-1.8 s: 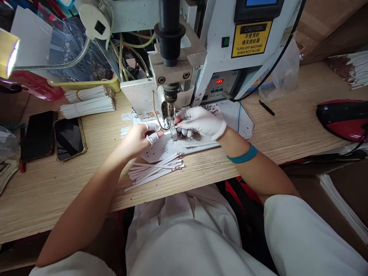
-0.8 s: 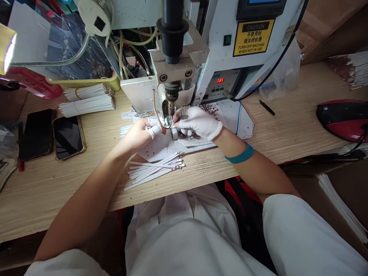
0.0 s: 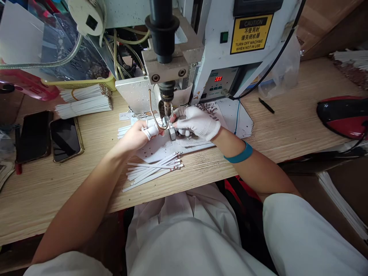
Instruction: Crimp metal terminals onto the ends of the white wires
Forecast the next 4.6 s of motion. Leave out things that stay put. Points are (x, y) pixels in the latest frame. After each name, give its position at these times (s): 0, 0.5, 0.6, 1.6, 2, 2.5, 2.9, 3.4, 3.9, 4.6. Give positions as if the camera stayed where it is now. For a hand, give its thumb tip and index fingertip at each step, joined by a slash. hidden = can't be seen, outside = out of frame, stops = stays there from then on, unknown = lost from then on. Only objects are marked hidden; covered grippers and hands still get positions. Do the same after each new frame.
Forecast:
white flat wire: (163, 128) (163, 128) (163, 128) (163, 128) (161, 128) (149, 126) (154, 130) (120, 122) (140, 182) (166, 193)
left hand: (162, 130)/(160, 135) (163, 130)/(160, 136) (163, 131)/(159, 136) (163, 130)/(160, 136) (162, 133)/(158, 139) (152, 133)/(153, 131) (154, 130)/(153, 131) (124, 126)/(126, 127) (139, 171)/(133, 172) (151, 176)/(153, 170)
right hand: (173, 125)/(174, 120) (174, 125)/(173, 121) (173, 125)/(173, 120) (173, 125)/(176, 119) (181, 117)/(181, 112) (187, 121)/(183, 123) (184, 120)/(184, 121) (187, 124)/(184, 123) (158, 181)/(156, 181) (158, 184)/(159, 189)

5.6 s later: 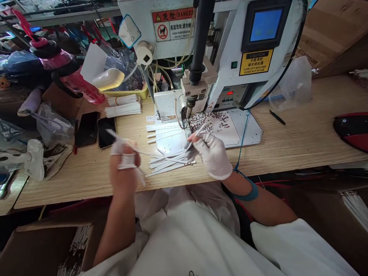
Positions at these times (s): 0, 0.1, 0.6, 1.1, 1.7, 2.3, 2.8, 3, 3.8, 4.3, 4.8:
white flat wire: (196, 135) (205, 139) (183, 151) hidden hidden hidden hidden hidden hidden hidden hidden
bunch of white flat wires: (125, 150) (100, 153) (155, 144) (157, 129) hidden hidden hidden hidden hidden hidden hidden
white flat wire: hidden hidden hidden hidden (155, 135) (169, 133) (173, 130) stops
small metal terminal: hidden hidden hidden hidden hidden (197, 126) (189, 126) stops
left hand: (129, 143)/(131, 150) (98, 141)/(103, 149) (162, 144)/(168, 137) (169, 133)/(168, 133) (166, 145)/(163, 143) (181, 136)/(179, 138) (184, 134)/(180, 136) stops
right hand: (192, 138)/(189, 140) (208, 133)/(204, 135) (185, 151)/(183, 142) (203, 133)/(198, 134) (207, 129)/(204, 130) (200, 124)/(199, 127) (191, 127)/(192, 124) stops

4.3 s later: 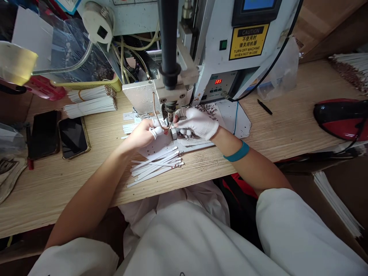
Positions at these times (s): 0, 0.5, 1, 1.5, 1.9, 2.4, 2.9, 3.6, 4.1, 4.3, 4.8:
white flat wire: (154, 130) (155, 130) (163, 160) hidden hidden hidden hidden hidden hidden hidden hidden
white flat wire: hidden hidden hidden (141, 134) (145, 132) (152, 132) (153, 131) (160, 157) hidden hidden hidden
white flat wire: hidden hidden hidden hidden hidden hidden hidden hidden (144, 128) (149, 130) (152, 130)
small metal terminal: hidden hidden hidden (182, 122) (174, 125) (172, 125) (173, 126) (179, 153) hidden hidden hidden
small metal terminal: hidden hidden hidden hidden hidden hidden hidden hidden hidden (183, 131) (177, 123)
left hand: (169, 130)/(164, 135) (167, 131)/(165, 135) (169, 163)/(170, 153) (157, 134)/(158, 132) (155, 132)/(158, 131) (166, 133)/(163, 136) (165, 131)/(163, 133) (167, 154)/(168, 154) (151, 132)/(152, 130) (158, 132)/(159, 132) (158, 133)/(158, 132)
right hand: (174, 126)/(176, 121) (173, 126)/(176, 121) (192, 119)/(189, 119) (182, 122)/(184, 122) (176, 125)/(176, 121) (174, 126)/(174, 122) (173, 126)/(176, 123) (185, 129)/(183, 130) (187, 123)/(183, 124) (186, 132)/(182, 133) (179, 123)/(180, 121)

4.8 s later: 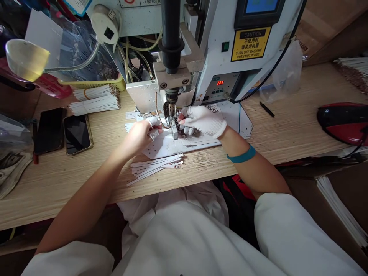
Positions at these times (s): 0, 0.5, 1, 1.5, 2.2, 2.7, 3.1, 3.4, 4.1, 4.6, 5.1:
left hand: (159, 132)/(160, 131) (168, 131)/(164, 132) (166, 130)/(162, 133) (168, 130)/(164, 133) (167, 131)/(163, 134) (166, 133)/(164, 134) (165, 131)/(164, 132) (165, 133)/(164, 133) (170, 130)/(164, 133) (164, 124)/(162, 128) (167, 128)/(161, 133)
right hand: (180, 122)/(181, 120) (175, 125)/(176, 121) (175, 125)/(177, 120) (175, 125)/(178, 120) (175, 124)/(178, 119) (176, 125)/(178, 118) (176, 125)/(178, 119) (176, 125)/(178, 119) (178, 122)/(181, 115) (179, 116)/(185, 109) (186, 125)/(188, 119)

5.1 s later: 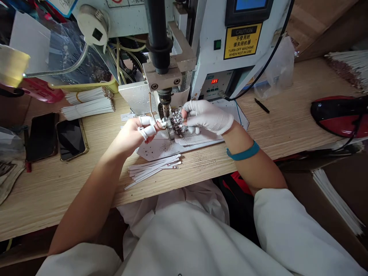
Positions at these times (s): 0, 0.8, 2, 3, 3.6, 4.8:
small metal terminal: hidden hidden hidden hidden (182, 130) (171, 125)
left hand: (162, 129)/(157, 134) (166, 134)/(162, 136) (165, 133)/(159, 136) (162, 134)/(159, 137) (159, 136)/(160, 137) (164, 132)/(161, 133)
right hand: (182, 125)/(183, 119) (178, 122)/(177, 120) (171, 126)/(172, 121) (178, 125)/(177, 122) (181, 130)/(182, 129) (172, 126)/(174, 119)

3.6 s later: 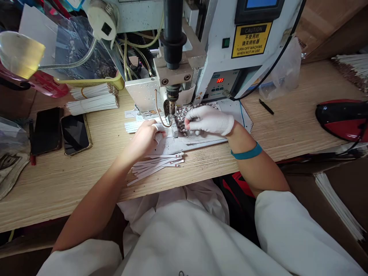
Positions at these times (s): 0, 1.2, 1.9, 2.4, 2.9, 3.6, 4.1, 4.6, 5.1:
white flat wire: (151, 131) (157, 127) (157, 127) (165, 156) hidden hidden hidden hidden hidden
white flat wire: hidden hidden hidden hidden (145, 129) (148, 127) (155, 128) stops
small metal terminal: (186, 128) (175, 123) (175, 123) (182, 154) hidden hidden hidden hidden hidden
small metal terminal: hidden hidden hidden hidden (183, 128) (181, 118) (175, 123) stops
left hand: (163, 134)/(163, 135) (168, 130)/(165, 131) (169, 130)/(165, 131) (166, 160)/(172, 151) (154, 137)/(156, 136) (156, 131)/(157, 134) (164, 130)/(161, 131) (169, 131)/(167, 130) (166, 130)/(166, 130)
right hand: (185, 128)/(186, 128) (176, 124)/(179, 117) (175, 124)/(177, 117) (187, 121)/(183, 119) (187, 127)/(184, 129) (182, 118)/(185, 119) (177, 124)/(178, 119) stops

